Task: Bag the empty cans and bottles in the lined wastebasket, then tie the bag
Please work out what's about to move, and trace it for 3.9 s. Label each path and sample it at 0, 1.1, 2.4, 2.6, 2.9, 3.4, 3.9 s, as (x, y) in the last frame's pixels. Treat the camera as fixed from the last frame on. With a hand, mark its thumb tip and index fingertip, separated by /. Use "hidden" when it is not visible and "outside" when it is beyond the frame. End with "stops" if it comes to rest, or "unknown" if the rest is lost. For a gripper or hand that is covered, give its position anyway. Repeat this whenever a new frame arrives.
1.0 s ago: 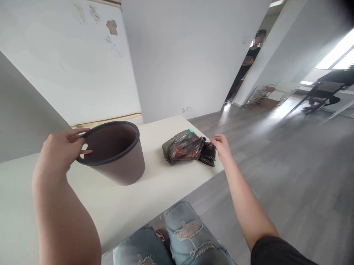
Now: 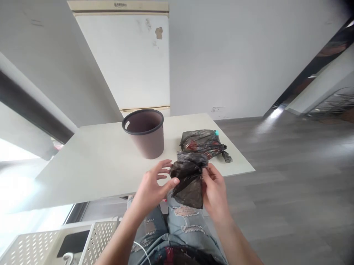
thin black bin liner: (189, 180) (171, 183) (186, 196) (190, 197) (186, 196) (194, 197) (198, 192)
left hand: (174, 178)/(172, 163) (162, 194)/(162, 190) (168, 181)/(165, 180) (182, 192)/(177, 179) (167, 189)/(161, 193) (159, 198)/(161, 194) (181, 193)/(183, 187)
right hand: (202, 168)/(201, 168) (181, 175)/(183, 176) (203, 173)/(196, 176) (196, 179)/(189, 182) (204, 185)/(204, 191) (223, 173)/(224, 181) (205, 172)/(204, 175)

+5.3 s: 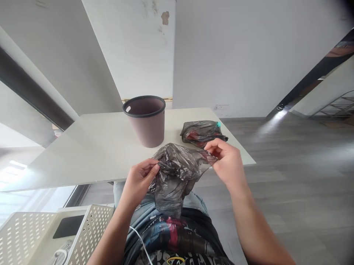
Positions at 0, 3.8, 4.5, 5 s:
thin black bin liner: (177, 173) (149, 137) (148, 129) (150, 128)
left hand: (161, 166)/(161, 166) (122, 145)/(124, 135) (120, 133)/(115, 119) (123, 126)/(115, 109)
right hand: (203, 153)/(206, 152) (135, 126)/(136, 127) (161, 97)/(161, 101) (161, 96)/(166, 99)

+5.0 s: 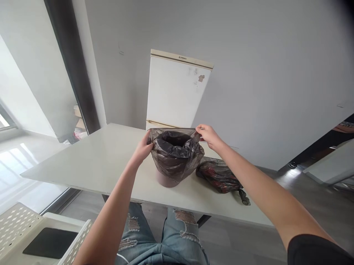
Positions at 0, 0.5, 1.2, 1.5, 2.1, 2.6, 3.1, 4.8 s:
left hand: (153, 145)/(151, 129) (153, 161)/(154, 161) (149, 162)/(150, 166) (152, 163)/(153, 167) (151, 165)/(154, 167) (154, 166)/(157, 161) (154, 167)/(155, 166) (160, 170)/(156, 157)
right hand: (193, 129)/(196, 132) (190, 138)/(188, 136) (196, 145)/(193, 149) (207, 155)/(204, 158) (201, 158)/(197, 159) (180, 166)/(178, 156) (179, 167)/(179, 155) (239, 183)/(240, 192)

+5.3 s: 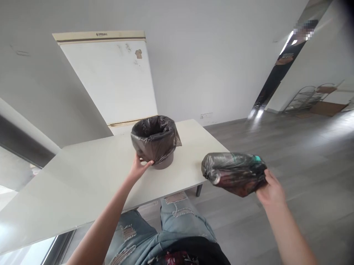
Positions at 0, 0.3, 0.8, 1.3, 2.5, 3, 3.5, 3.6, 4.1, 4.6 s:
mauve plastic wastebasket: (156, 143) (174, 132) (185, 130) (185, 130) (185, 130) (185, 130) (177, 135) (170, 136) stops
black bag of cans and bottles: (234, 174) (227, 173) (196, 172) (128, 170) (124, 154) (123, 155) (120, 158) (119, 157) (115, 158) (124, 153)
thin black bin liner: (155, 138) (173, 128) (186, 127) (186, 127) (186, 127) (186, 127) (178, 130) (171, 131) stops
clear bottle with teal cap: (232, 160) (226, 162) (193, 160) (132, 157) (142, 146) (142, 149) (141, 151) (140, 151) hidden hidden
left hand: (151, 163)/(141, 151) (172, 149)/(162, 141) (173, 145)/(166, 140) (108, 156)/(115, 158) (120, 161)/(119, 159) (125, 164)/(127, 157) (119, 164)/(124, 161) (117, 164)/(121, 161) (115, 163)/(117, 164) (118, 163)/(117, 156)
right hand: (264, 169)/(265, 169) (260, 166)/(256, 167) (227, 158)/(223, 165) (158, 147)/(160, 153) (144, 153)/(146, 155) (150, 156)/(149, 153) (170, 132)/(173, 130) (165, 134)/(168, 132) (133, 164)/(128, 161) (139, 155)/(139, 157)

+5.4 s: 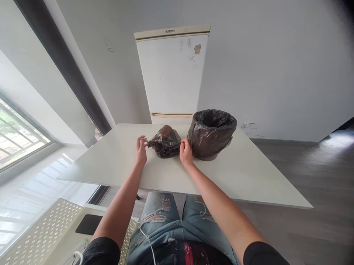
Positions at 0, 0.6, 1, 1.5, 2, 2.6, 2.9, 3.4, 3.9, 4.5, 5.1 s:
black bag of cans and bottles: (165, 143) (164, 146) (164, 145) (161, 147) (163, 147) (164, 148) (165, 150) (166, 147) (166, 147) (163, 149) (167, 148)
clear bottle with teal cap: hidden hidden (177, 146) hidden hidden (175, 146) (177, 149) (176, 150) (173, 152) (165, 153) (140, 150)
left hand: (146, 141)/(148, 139) (146, 140)/(148, 143) (144, 142)/(144, 144) (137, 142)/(130, 148) (154, 141)/(153, 136) (152, 141)/(151, 146) (150, 141)/(151, 141) (169, 155)/(172, 150) (165, 155)/(169, 146) (170, 157)/(166, 145) (147, 156)/(136, 143)
right hand: (182, 143)/(179, 143) (184, 145)/(180, 143) (167, 160)/(160, 159) (178, 150)/(173, 146) (174, 154)/(171, 148) (176, 147)/(178, 141) (181, 149)/(183, 142) (178, 153)/(180, 145) (178, 157)/(175, 148) (174, 152)/(170, 143) (180, 148)/(177, 143)

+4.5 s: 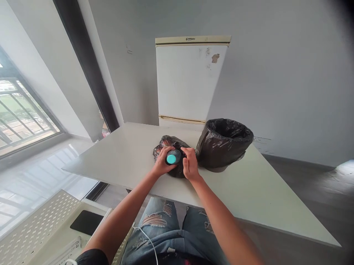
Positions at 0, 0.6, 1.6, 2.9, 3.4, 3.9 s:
black bag of cans and bottles: (172, 153) (174, 153) (172, 162) (176, 165) (178, 174) (183, 164)
clear bottle with teal cap: (173, 158) (150, 151) (120, 135) (117, 137) stops
orange soda can: hidden hidden hidden (175, 163) (163, 157) (133, 143)
left hand: (177, 162)/(174, 149) (155, 159)/(145, 143) (128, 138)/(118, 133) (157, 153)/(157, 154) (161, 155)/(161, 154) (165, 154)/(164, 155)
right hand: (183, 158)/(180, 148) (188, 154)/(185, 149) (188, 154)/(187, 148) (178, 162)/(175, 154) (168, 159)/(174, 150) (129, 149)/(135, 143)

